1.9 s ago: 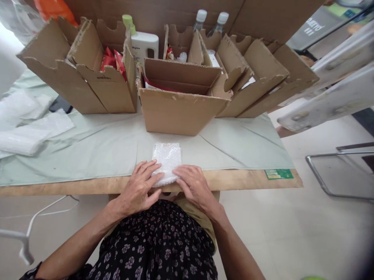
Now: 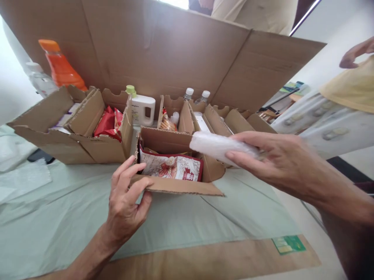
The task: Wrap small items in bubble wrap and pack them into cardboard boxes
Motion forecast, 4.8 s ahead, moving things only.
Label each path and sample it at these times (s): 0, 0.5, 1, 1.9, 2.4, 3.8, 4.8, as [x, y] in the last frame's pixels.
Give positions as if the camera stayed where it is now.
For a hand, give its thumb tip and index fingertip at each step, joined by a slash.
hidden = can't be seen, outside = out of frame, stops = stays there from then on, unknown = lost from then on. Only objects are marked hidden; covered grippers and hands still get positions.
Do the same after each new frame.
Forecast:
bubble wrap sheet: [222, 148] [165, 150] [162, 153] [165, 153] [170, 151] [119, 172] [119, 172]
cardboard box with white and red pouch: [175, 167] [174, 167] [173, 167] [174, 164] [171, 163] [169, 220] [114, 190]
left hand: [146, 184]/[153, 182] [145, 187]/[153, 184] [144, 188]/[152, 184] [145, 188]/[153, 184] [142, 186]/[145, 174] [131, 248]/[123, 212] [121, 270]/[91, 240]
right hand: [225, 147]/[223, 147] [174, 149]/[176, 148] [171, 146]/[169, 152] [184, 156]/[172, 153] [189, 153]/[181, 149] [212, 262]/[211, 224] [159, 160]/[164, 140]

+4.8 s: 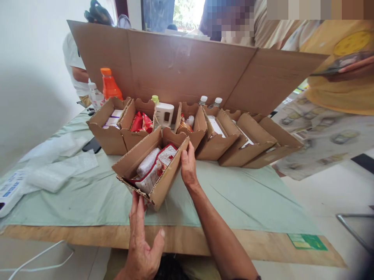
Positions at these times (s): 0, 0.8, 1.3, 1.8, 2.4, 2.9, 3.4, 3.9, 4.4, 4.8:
cardboard box with white and red pouch: [153, 168] [158, 162] [165, 161] [167, 158] [166, 133] [166, 124] stops
cardboard box with red snack bags: [138, 124] [138, 124] [138, 124] [138, 124] [138, 124] [138, 124] [136, 128] [138, 173] [181, 185] [185, 157]
left hand: [157, 226]/[139, 199] [168, 229]/[158, 202] [174, 231]/[168, 201] [173, 225]/[171, 198] [172, 176]/[170, 157] [171, 169]/[170, 152] [136, 187]/[136, 176] [112, 194]/[99, 180] [145, 203]/[143, 190] [149, 172]/[149, 163]
right hand: [184, 150]/[186, 138] [180, 143]/[175, 135] [182, 145]/[175, 135] [181, 144]/[174, 137] [183, 154]/[177, 154] [183, 154]/[176, 158] [138, 138]/[134, 131] [172, 198]/[163, 195] [199, 213]/[201, 204] [195, 185]/[198, 176]

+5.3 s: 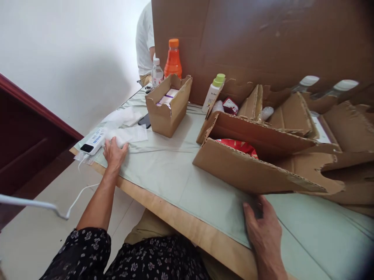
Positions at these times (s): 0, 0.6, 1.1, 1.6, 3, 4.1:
long bubble wrap strip: [116, 138] [128, 144] [216, 218] [263, 221] [236, 222] [277, 254]
left hand: [125, 144]/[115, 137] [120, 155]/[123, 153] [196, 200]/[204, 187] [213, 218]/[213, 216] [202, 213]/[208, 197] [244, 276]/[238, 241]
right hand: [245, 201]/[255, 193] [269, 219]/[272, 209] [239, 211]/[229, 211] outside/[359, 243] [315, 276]/[315, 261] outside/[270, 265]

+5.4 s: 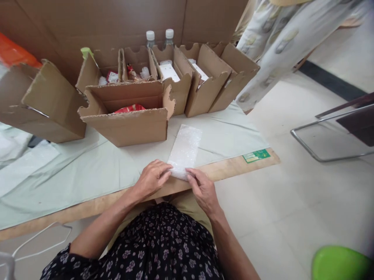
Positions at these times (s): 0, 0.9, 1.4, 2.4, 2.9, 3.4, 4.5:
cardboard box with red snack bags: [131, 115] [131, 115] [131, 115] [131, 115] [133, 113] [129, 109] [143, 118]
long bubble wrap strip: [184, 154] [184, 154] [181, 158] [174, 178] [141, 78] hidden [34, 110]
left hand: [169, 171]/[173, 169] [174, 165]/[176, 157] [172, 162]/[172, 155] [172, 183]/[168, 153] [118, 130]/[121, 122] [118, 130]/[116, 117] [123, 155]/[98, 128]
right hand: [190, 175]/[185, 169] [189, 173]/[185, 165] [186, 173]/[183, 164] [184, 178]/[182, 173] [164, 88]/[168, 84] unknown

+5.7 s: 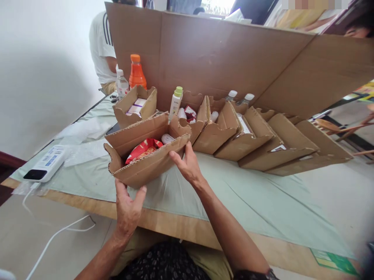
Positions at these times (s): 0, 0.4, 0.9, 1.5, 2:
cardboard box with red snack bags: [148, 153] [142, 144] [141, 142] [159, 123] [163, 116]
left hand: [144, 184]/[128, 167] [152, 188]/[129, 167] [158, 191]/[137, 170] [162, 157]/[152, 138] [139, 131]/[130, 110]
right hand: [169, 151]/[176, 139] [163, 138]/[170, 126] [155, 145]/[160, 131] [174, 151]/[173, 145] [174, 150]/[172, 146]

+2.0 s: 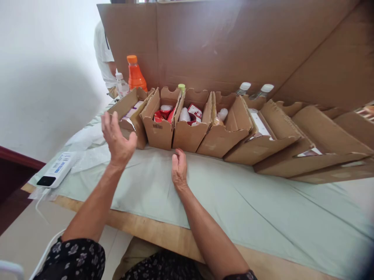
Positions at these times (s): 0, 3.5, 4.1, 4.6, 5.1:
short bubble wrap sheet: [92, 159] [108, 168] [194, 220] [190, 217] [196, 217]
left hand: [136, 137]/[125, 116] [121, 171]/[125, 166] [190, 229]/[194, 215] [178, 210]/[185, 200] [178, 211]/[183, 197]
right hand: [175, 155]/[173, 150] [246, 181]/[242, 181] [222, 218]/[222, 202] [193, 211]/[192, 196] [233, 233]/[235, 218]

